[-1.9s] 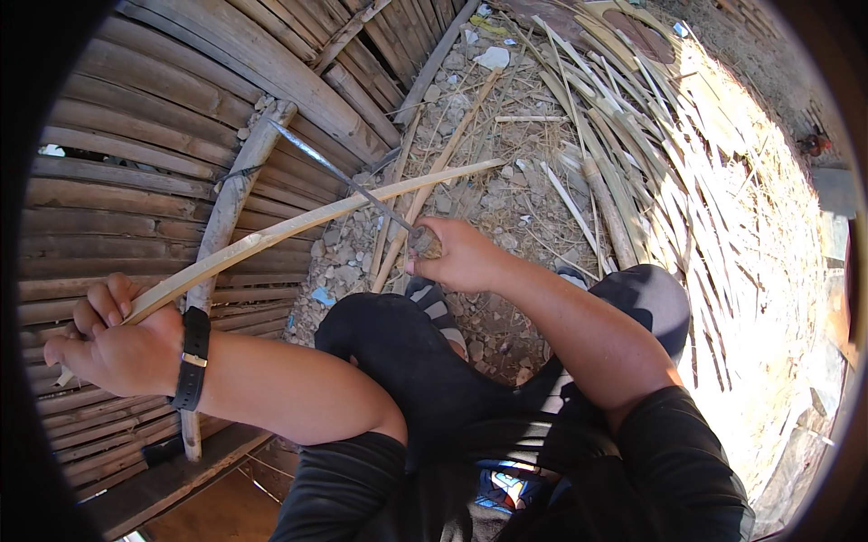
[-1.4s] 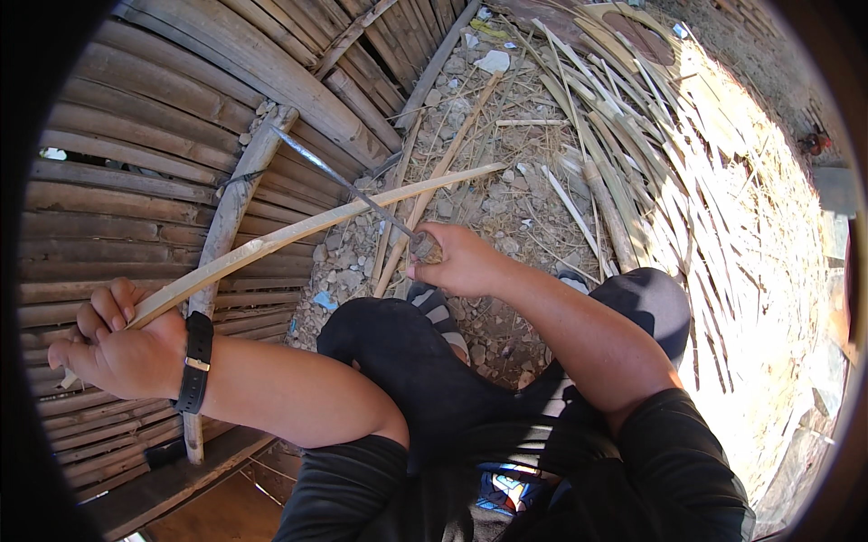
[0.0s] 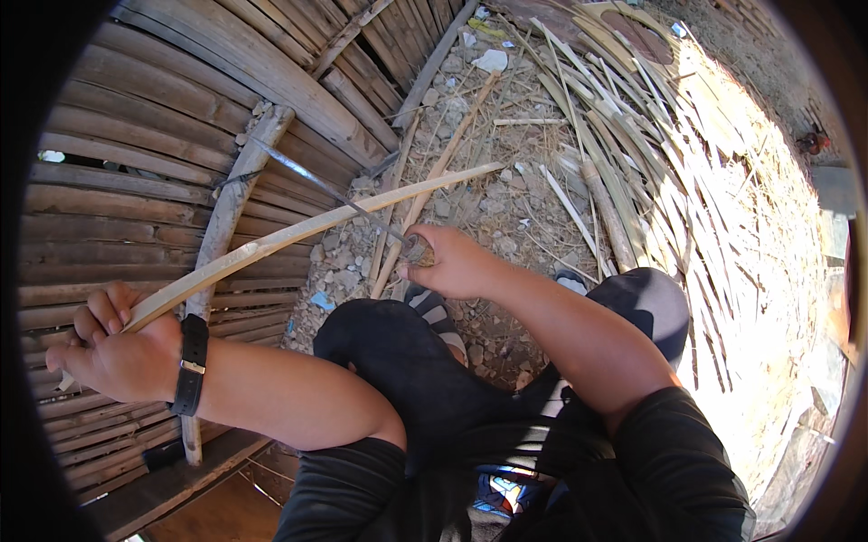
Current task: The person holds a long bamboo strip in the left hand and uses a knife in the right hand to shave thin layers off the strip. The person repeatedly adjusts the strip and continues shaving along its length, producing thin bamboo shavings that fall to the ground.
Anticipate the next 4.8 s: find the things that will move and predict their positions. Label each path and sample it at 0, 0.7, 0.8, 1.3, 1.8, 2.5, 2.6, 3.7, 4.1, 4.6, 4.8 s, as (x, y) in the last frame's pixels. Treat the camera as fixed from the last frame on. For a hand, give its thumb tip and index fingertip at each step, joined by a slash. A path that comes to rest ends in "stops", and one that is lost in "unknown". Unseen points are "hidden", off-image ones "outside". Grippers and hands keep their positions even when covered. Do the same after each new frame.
long-bladed knife: (350, 203) (374, 185) (374, 184) (370, 186) (349, 196) (340, 207) (364, 191) (413, 184) (419, 177) (413, 180) (338, 218)
right hand: (403, 275)/(407, 241) (421, 264)/(426, 235) (420, 263)/(425, 234) (416, 262)/(424, 229) (405, 270)/(408, 236) (412, 271)/(417, 243) (426, 263)/(434, 242) (439, 251)/(448, 226) (434, 251)/(441, 229) (434, 253)/(440, 233) (409, 278)/(410, 248)

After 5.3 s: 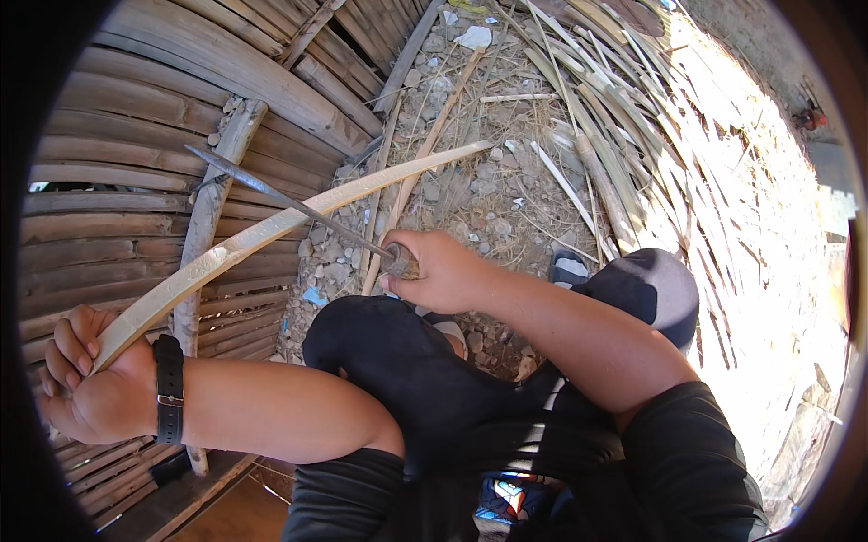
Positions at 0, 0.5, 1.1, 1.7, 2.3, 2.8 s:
long-bladed knife: (312, 214) (366, 196) (391, 171) (306, 220) (377, 191) (393, 170)
right hand: (397, 275)/(395, 241) (420, 257)/(422, 234) (420, 242)/(427, 224) (390, 272)/(391, 243) (412, 262)/(415, 241) (426, 246)/(427, 224)

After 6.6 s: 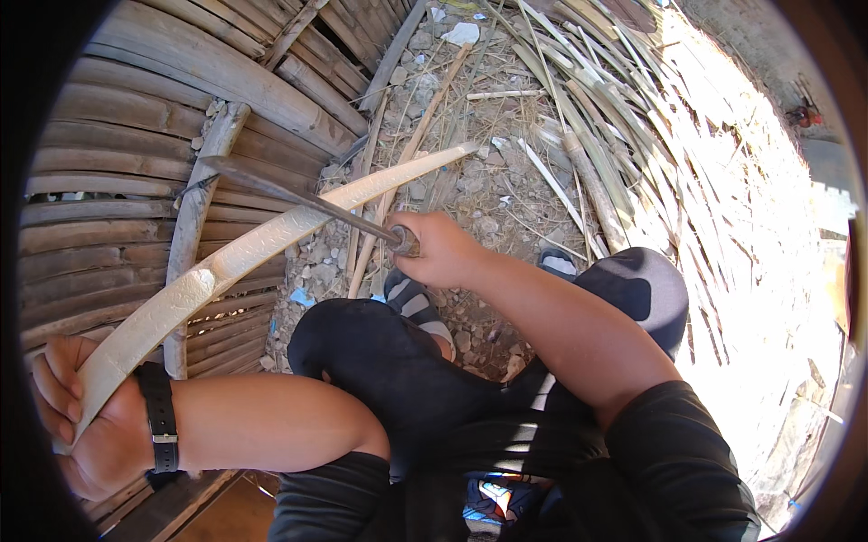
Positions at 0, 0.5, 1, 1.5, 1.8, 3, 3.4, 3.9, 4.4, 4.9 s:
long pale bamboo strip: hidden (247, 253) (221, 268) (222, 270) (227, 266) (237, 258) stops
long-bladed knife: (325, 207) (377, 175) (338, 195) (310, 212) (332, 193) (362, 182) (372, 167) (299, 219) (291, 236) (381, 196)
right hand: (398, 257)/(395, 231) (410, 247)/(406, 225) (402, 260)/(396, 229) (391, 265)/(387, 238) (397, 255)/(395, 227) (399, 253)/(399, 234) (406, 248)/(408, 226) (379, 281)/(374, 251) (388, 288)/(379, 257) (419, 277)/(420, 258)

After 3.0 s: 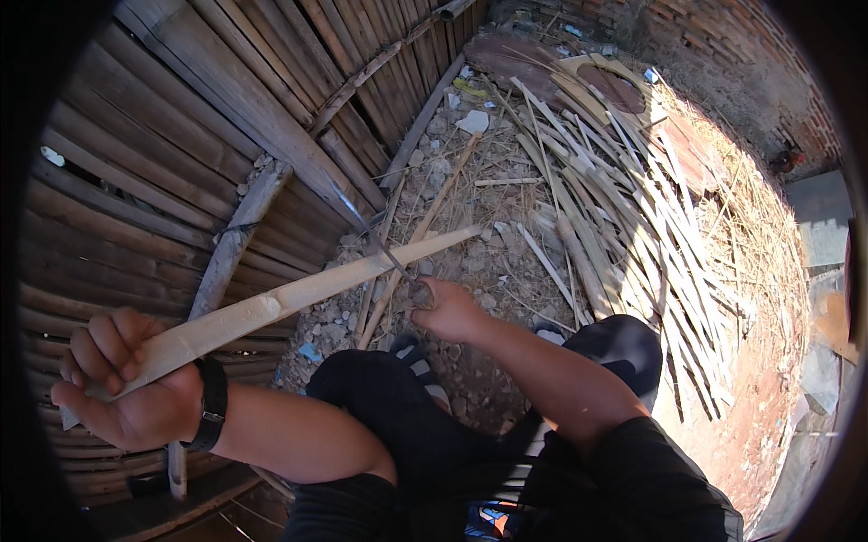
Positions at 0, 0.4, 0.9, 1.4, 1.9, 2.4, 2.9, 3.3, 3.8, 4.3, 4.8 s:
long pale bamboo strip: (301, 293) (298, 292) (297, 291) (286, 292) (282, 292) (272, 292) (271, 286) (283, 282) stops
long-bladed knife: (387, 252) (395, 240) (332, 275) (322, 289) (402, 266) (442, 264) (316, 299) (430, 263) (400, 259) (363, 267) (390, 251)
left hand: (67, 393)/(90, 388) (66, 388)/(87, 383) (64, 379)/(87, 378) (65, 353)/(84, 350) (76, 332)/(80, 326) (82, 330)/(92, 324) (82, 328)/(89, 321) (80, 335)/(98, 321) (84, 334)/(98, 323) (81, 335)/(98, 325) (77, 325)/(87, 323)
right hand: (413, 315)/(414, 300) (419, 312)/(421, 294) (395, 337)/(392, 311) (402, 343)/(395, 318) (429, 338)/(430, 322) (449, 327)/(458, 316) (395, 348)/(396, 322) (441, 315)/(444, 307) (427, 322)/(430, 306) (410, 331)/(409, 312) (420, 316)/(424, 296)

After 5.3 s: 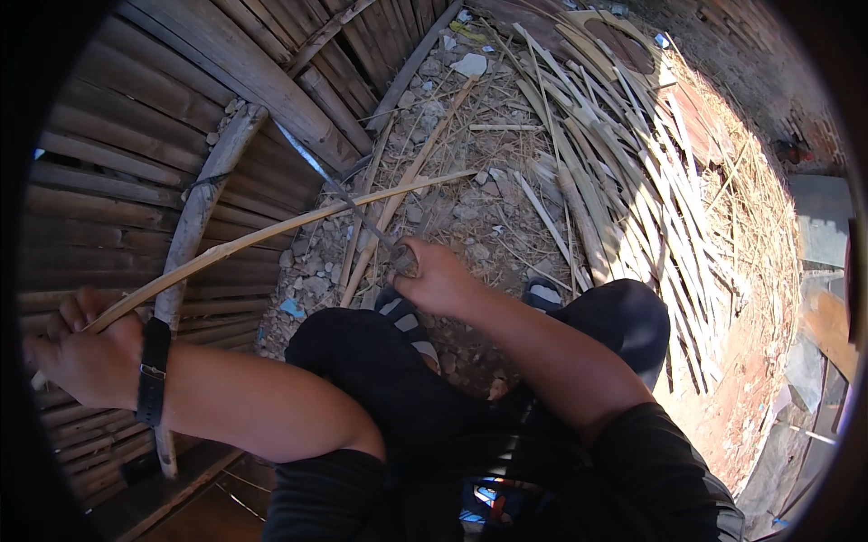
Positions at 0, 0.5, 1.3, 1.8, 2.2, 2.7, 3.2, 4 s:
long pale bamboo strip: (260, 236) (259, 238) (267, 231) (268, 229) (267, 231) (266, 232) (274, 232) (287, 229)
long-bladed knife: (351, 203) (361, 209) (400, 192) (385, 192) (427, 196) (427, 196) (406, 192) (413, 191)
right hand: (403, 275)/(409, 251) (413, 272)/(416, 252) (417, 262)/(421, 249) (406, 269)/(410, 253) (433, 263)/(442, 245) (427, 264)/(430, 253) (425, 266)/(429, 254) (416, 265)/(420, 254)

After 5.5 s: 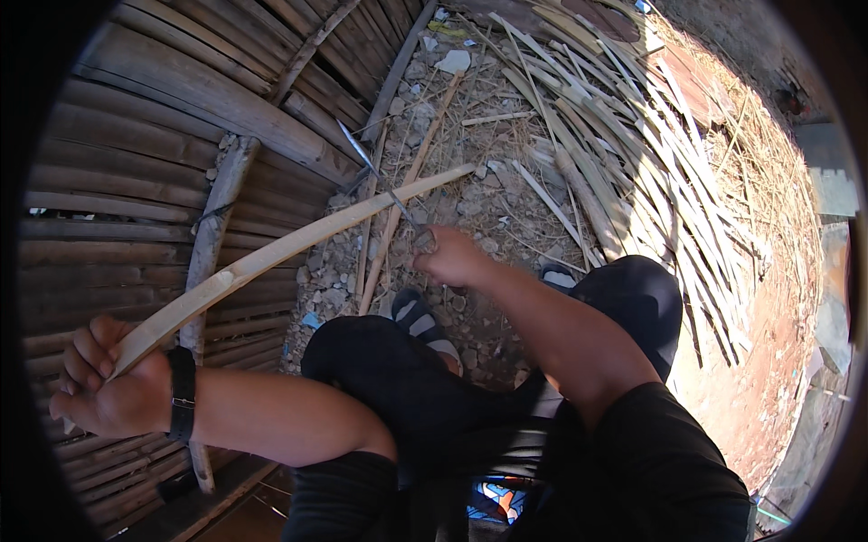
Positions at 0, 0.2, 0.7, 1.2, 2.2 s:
long pale bamboo strip: (274, 252) (275, 252) (285, 260) (292, 278) (293, 271)
long-bladed knife: (392, 195) (374, 208) (373, 211) (372, 200) (380, 194)
left hand: (55, 392)/(80, 391) (55, 405)/(79, 398) (88, 470)/(93, 430) (134, 527)/(116, 470) (124, 515)/(107, 462)
right hand: (409, 263)/(417, 246) (406, 259)/(411, 236) (406, 266)/(407, 249) (436, 264)/(432, 248) (422, 269)/(421, 256)

